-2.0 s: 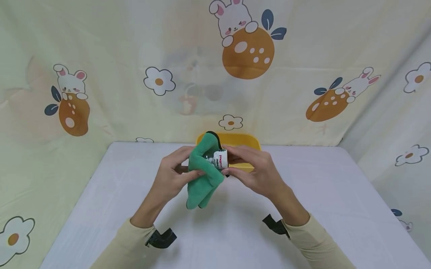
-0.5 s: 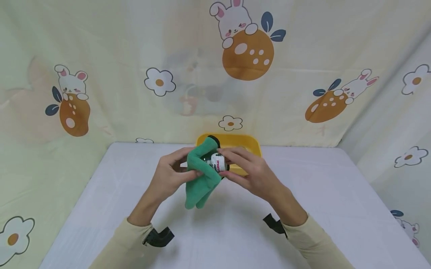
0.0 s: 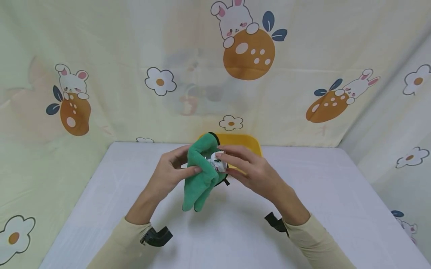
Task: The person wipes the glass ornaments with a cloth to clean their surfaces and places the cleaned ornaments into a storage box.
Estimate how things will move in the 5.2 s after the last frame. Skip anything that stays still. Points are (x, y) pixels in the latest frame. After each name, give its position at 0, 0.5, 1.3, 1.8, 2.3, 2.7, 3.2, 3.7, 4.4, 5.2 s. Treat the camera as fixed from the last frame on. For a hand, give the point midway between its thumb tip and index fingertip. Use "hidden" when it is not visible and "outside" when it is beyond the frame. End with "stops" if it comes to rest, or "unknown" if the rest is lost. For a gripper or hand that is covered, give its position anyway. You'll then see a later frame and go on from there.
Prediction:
glass globe ornament with white base: (215, 161) (218, 161) (216, 163) (216, 161) (216, 155) (212, 152) (219, 155) stops
right hand: (229, 166) (229, 163) (228, 165) (228, 163) (228, 156) (224, 155) (230, 160) (226, 164) (229, 156) (229, 164)

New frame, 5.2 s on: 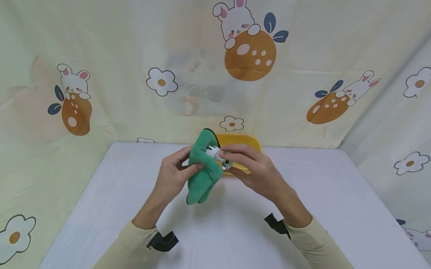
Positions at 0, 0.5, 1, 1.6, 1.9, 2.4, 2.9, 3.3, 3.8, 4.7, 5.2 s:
green cleaning cloth: (203, 167) (201, 169) (202, 168) (202, 166) (202, 168) (201, 167) (199, 169) (189, 174) (171, 175) (154, 182) (155, 182)
left hand: (211, 155) (210, 157) (210, 158) (208, 155) (210, 156) (210, 156) (208, 158) (197, 162) (180, 163) (168, 170) (170, 172)
right hand: (230, 165) (229, 161) (230, 160) (228, 165) (228, 163) (228, 158) (225, 154) (225, 153) stops

